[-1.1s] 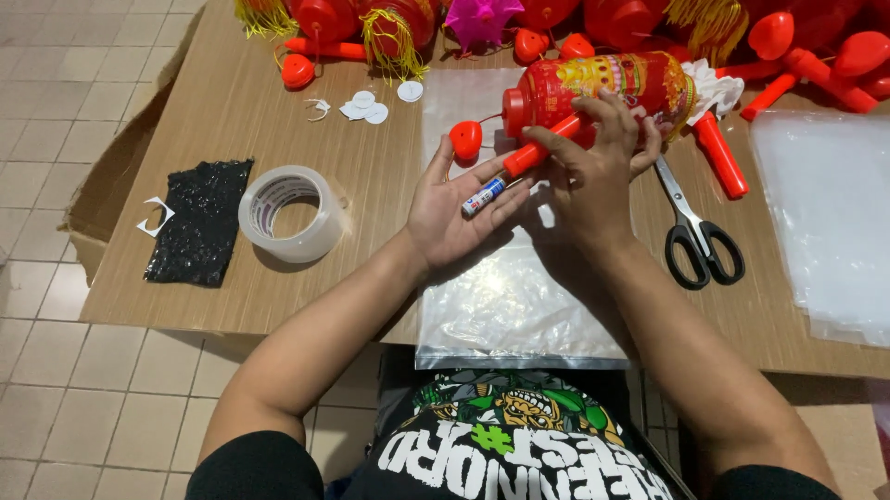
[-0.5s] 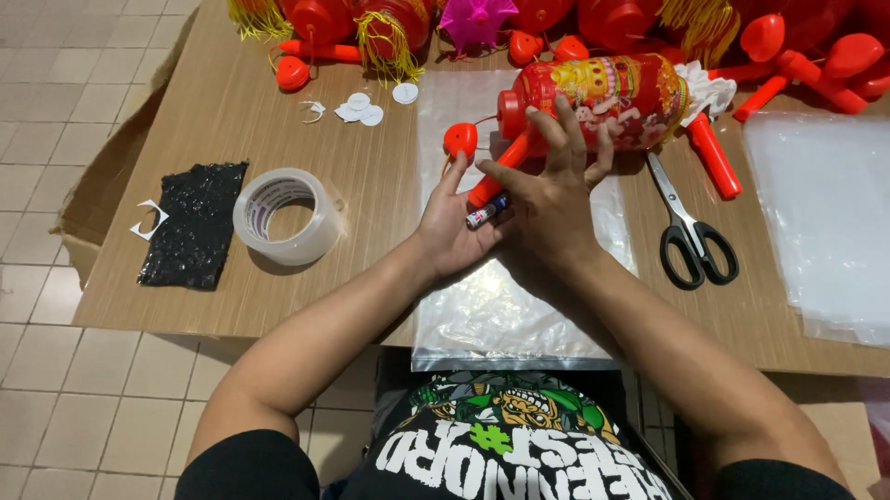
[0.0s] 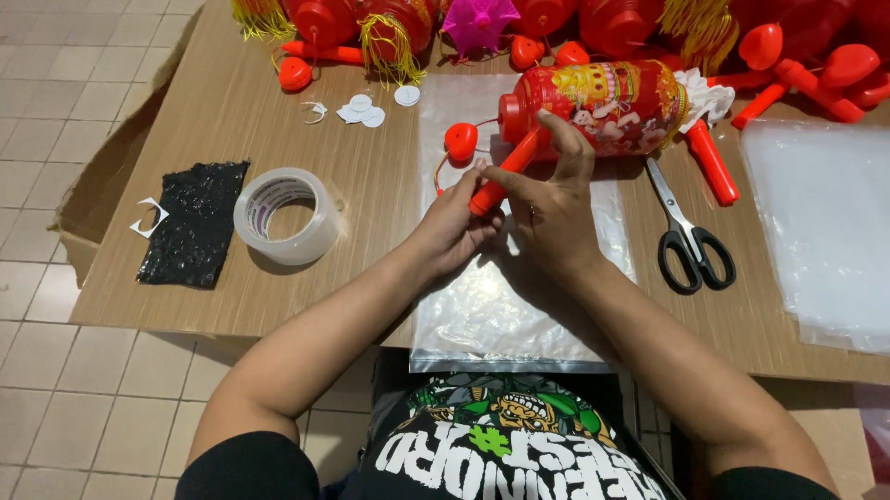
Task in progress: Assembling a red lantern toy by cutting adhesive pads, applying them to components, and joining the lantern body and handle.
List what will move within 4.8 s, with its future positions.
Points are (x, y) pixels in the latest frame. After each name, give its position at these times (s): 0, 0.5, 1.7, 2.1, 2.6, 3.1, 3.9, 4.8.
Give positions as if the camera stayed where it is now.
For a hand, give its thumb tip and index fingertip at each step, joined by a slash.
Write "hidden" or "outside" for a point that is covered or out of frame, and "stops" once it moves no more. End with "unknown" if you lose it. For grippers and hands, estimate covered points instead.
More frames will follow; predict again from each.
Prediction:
red plastic tube handle: (508, 171) (509, 166) (577, 107) (526, 164) (541, 146) (548, 142) (557, 106) (520, 132)
left hand: (483, 160)/(497, 186) (490, 164)/(495, 188) (464, 148)/(468, 176) (457, 142)/(462, 163) (452, 139)/(460, 164) stops
right hand: (507, 174)/(482, 173) (514, 174)/(539, 123) (567, 94)/(563, 90) (527, 130)/(506, 127) (528, 158)/(524, 116) (531, 149)/(528, 118) (565, 112)/(542, 105) (556, 138)/(517, 111)

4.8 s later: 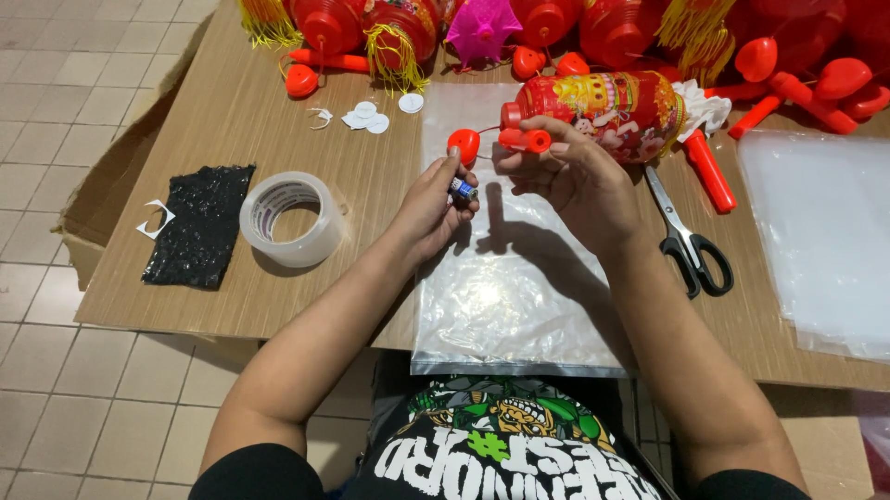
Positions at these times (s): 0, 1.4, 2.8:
red plastic tube handle: (524, 140) (503, 171) hidden
blue and white batteries: (463, 189) (441, 172) (477, 207)
left hand: (454, 147)/(463, 171) (428, 131)/(442, 153) (499, 178)/(488, 191)
right hand: (559, 146)/(522, 120) (497, 183)/(507, 152) (484, 220)/(492, 194)

